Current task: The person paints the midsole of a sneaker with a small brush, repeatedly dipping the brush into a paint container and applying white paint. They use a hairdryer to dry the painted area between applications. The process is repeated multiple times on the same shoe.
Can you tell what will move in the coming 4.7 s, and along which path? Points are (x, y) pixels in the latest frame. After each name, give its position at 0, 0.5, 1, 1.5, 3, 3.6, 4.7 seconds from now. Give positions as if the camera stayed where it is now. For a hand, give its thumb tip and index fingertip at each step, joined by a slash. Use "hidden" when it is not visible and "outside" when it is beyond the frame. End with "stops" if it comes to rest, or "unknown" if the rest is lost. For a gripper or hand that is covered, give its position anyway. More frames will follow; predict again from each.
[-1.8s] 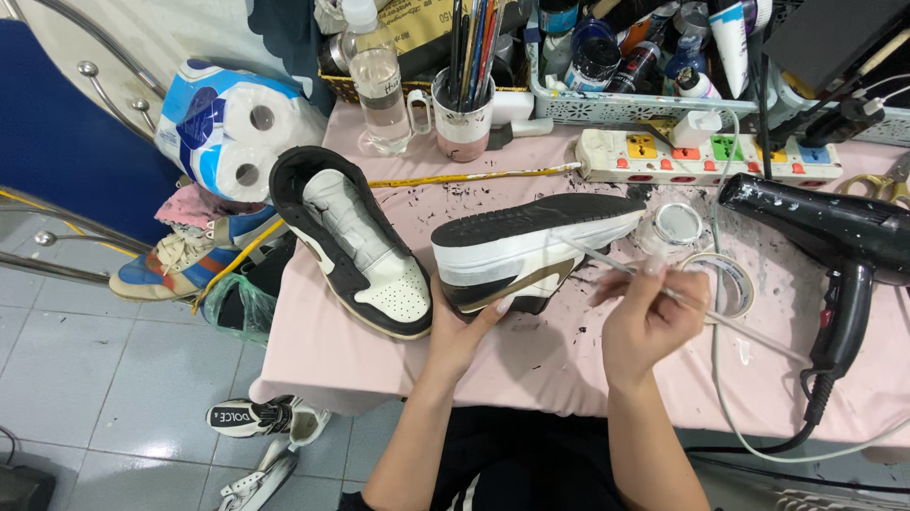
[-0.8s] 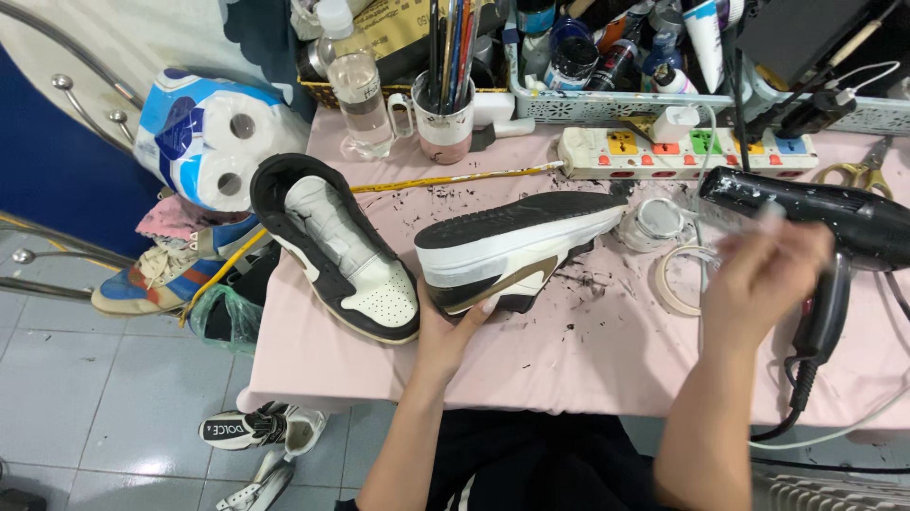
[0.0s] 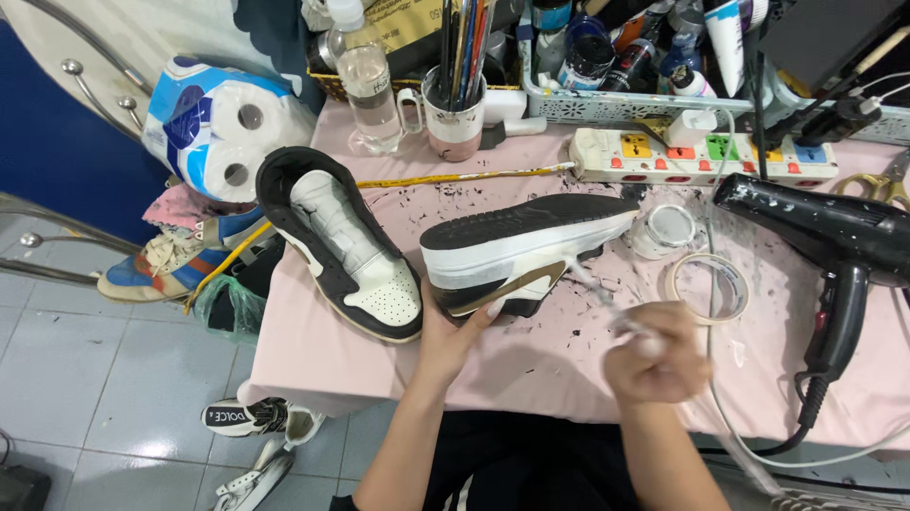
thin silver paintbrush: (665, 363) (577, 358) (576, 354) (591, 349) (688, 316) (680, 302) (728, 207)
right hand: (648, 344)/(644, 329) (546, 318)/(563, 321) (548, 311)/(559, 321) (565, 306)/(564, 314) (663, 278)/(667, 291) (636, 264)/(637, 278) (703, 211)/(718, 215)

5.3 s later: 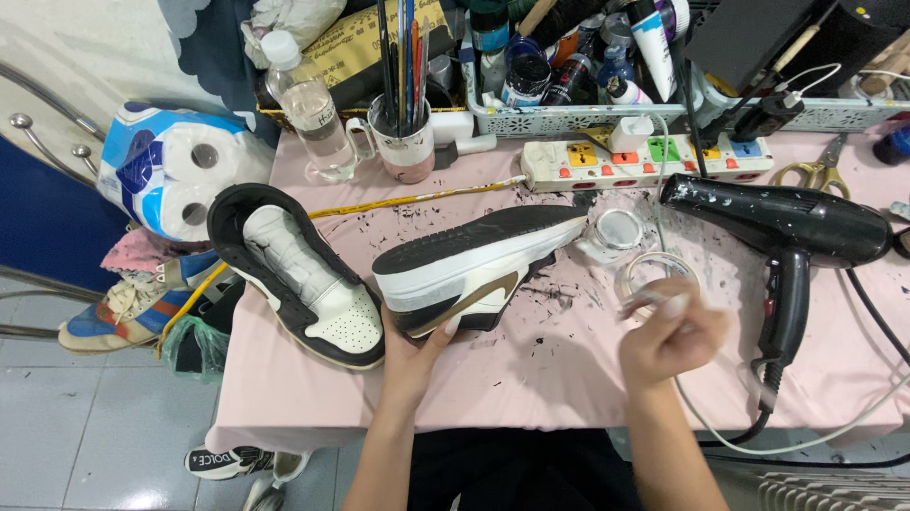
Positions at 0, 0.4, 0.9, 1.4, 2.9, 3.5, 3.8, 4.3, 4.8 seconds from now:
thin silver paintbrush: (682, 321) (613, 330) (610, 329) (608, 328) (614, 328) (616, 324) (627, 323) (678, 288) (642, 284)
right hand: (672, 298)/(668, 300) (589, 299)/(602, 300) (588, 296)/(599, 298) (583, 293)/(594, 297) (594, 297)/(601, 293) (594, 291)/(597, 292) (607, 297)/(607, 295) (661, 259)/(660, 278) (616, 253)/(618, 269)

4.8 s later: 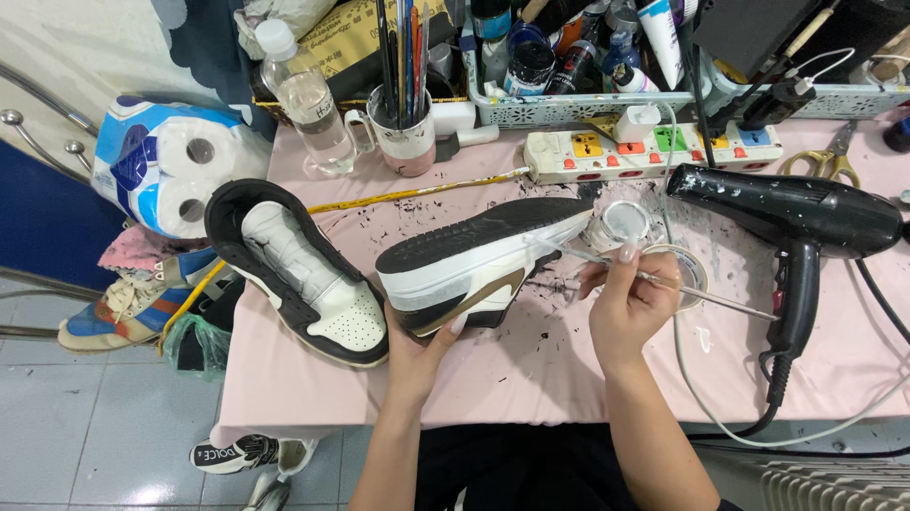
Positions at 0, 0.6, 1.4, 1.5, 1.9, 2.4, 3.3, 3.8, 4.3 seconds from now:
thin silver paintbrush: (654, 280) (664, 301) (680, 278) (681, 279) (666, 300) (628, 305) (646, 312) (587, 317) (636, 307)
right hand: (627, 248)/(628, 265) (635, 261)/(640, 278) (653, 247)/(651, 263) (659, 247)/(657, 262) (632, 262)/(637, 277) (599, 268)/(604, 287) (608, 265)/(616, 282) (548, 280)/(555, 294) (596, 268)/(602, 286)

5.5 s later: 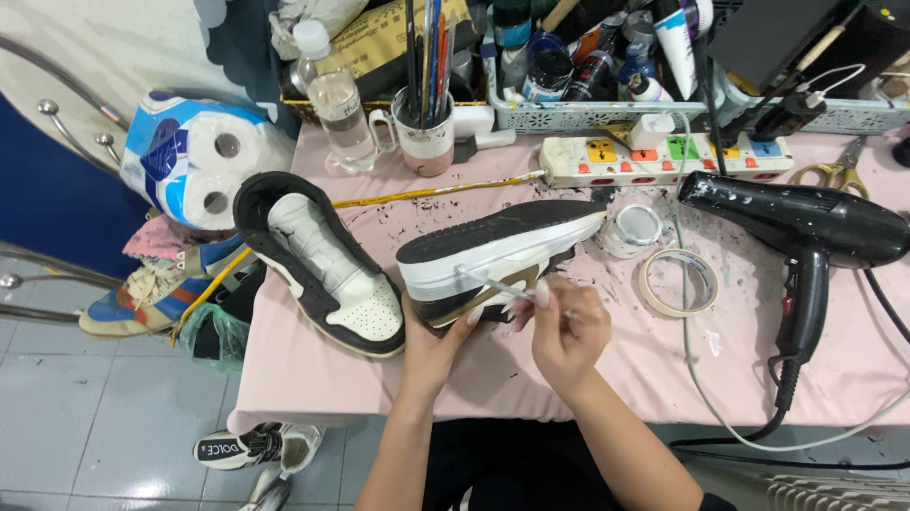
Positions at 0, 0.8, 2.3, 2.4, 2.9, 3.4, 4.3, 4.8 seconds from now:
thin silver paintbrush: (564, 314) (588, 320) (701, 269) (706, 267) (672, 293) (691, 264) (688, 266) (729, 278)
right hand: (548, 291)/(556, 302) (569, 295)/(573, 302) (691, 238)/(687, 256) (698, 236)/(692, 254) (657, 262)/(656, 273) (683, 236)/(676, 253) (682, 240)/(678, 254) (735, 285)/(741, 276)

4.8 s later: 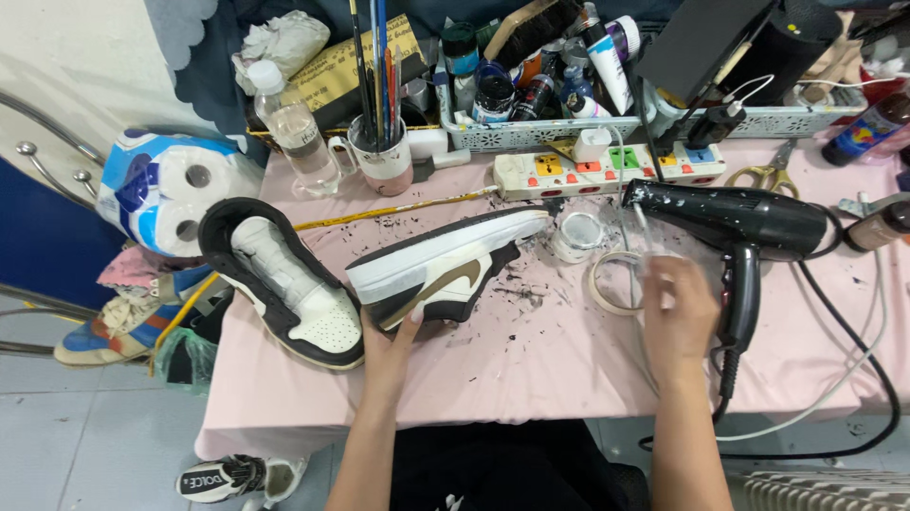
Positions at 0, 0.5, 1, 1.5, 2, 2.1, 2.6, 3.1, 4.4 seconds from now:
sneaker with brown swoosh and white midsole: (438, 268) (442, 272) (431, 274) (413, 283) (423, 277) (416, 282) (421, 279) (429, 275) (431, 273)
thin silver paintbrush: (657, 270) (577, 286) stops
black hair dryer: (734, 224) (744, 221) (720, 187) (588, 197) (650, 202) (599, 210) (631, 213) (672, 211) (659, 197)
right hand: (653, 274)/(656, 265) (724, 281)/(749, 286) (708, 288)/(749, 258) (587, 284)/(607, 247) (642, 285)/(670, 253) (603, 293)/(625, 262) (630, 292)/(654, 263) (669, 286)/(700, 264) (659, 276)/(692, 245)

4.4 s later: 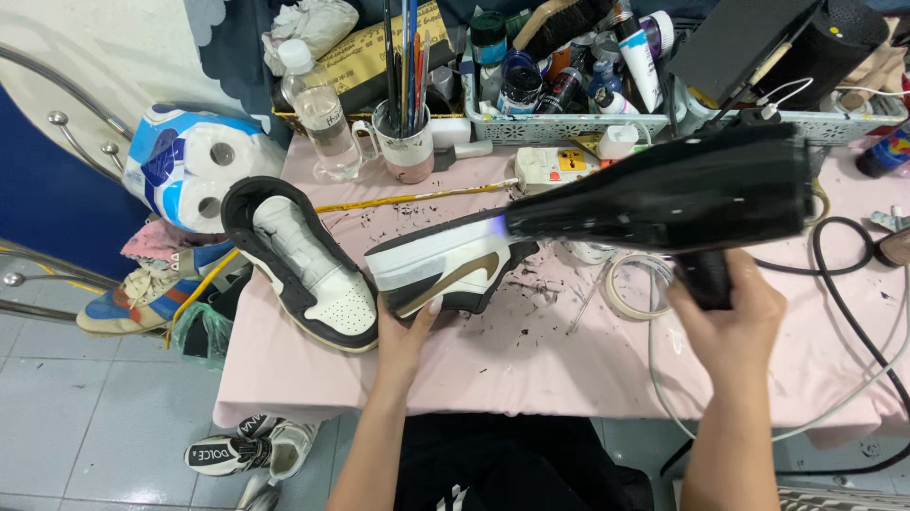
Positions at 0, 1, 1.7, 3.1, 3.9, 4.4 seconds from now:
black hair dryer: (682, 197) (679, 194) (602, 213) (653, 207) (772, 187) (730, 211)
right hand: (678, 277)/(714, 246) (677, 274)/(711, 244) (609, 285)/(635, 257) (648, 283)/(680, 255) (745, 261)/(761, 275) (722, 266)/(744, 250)

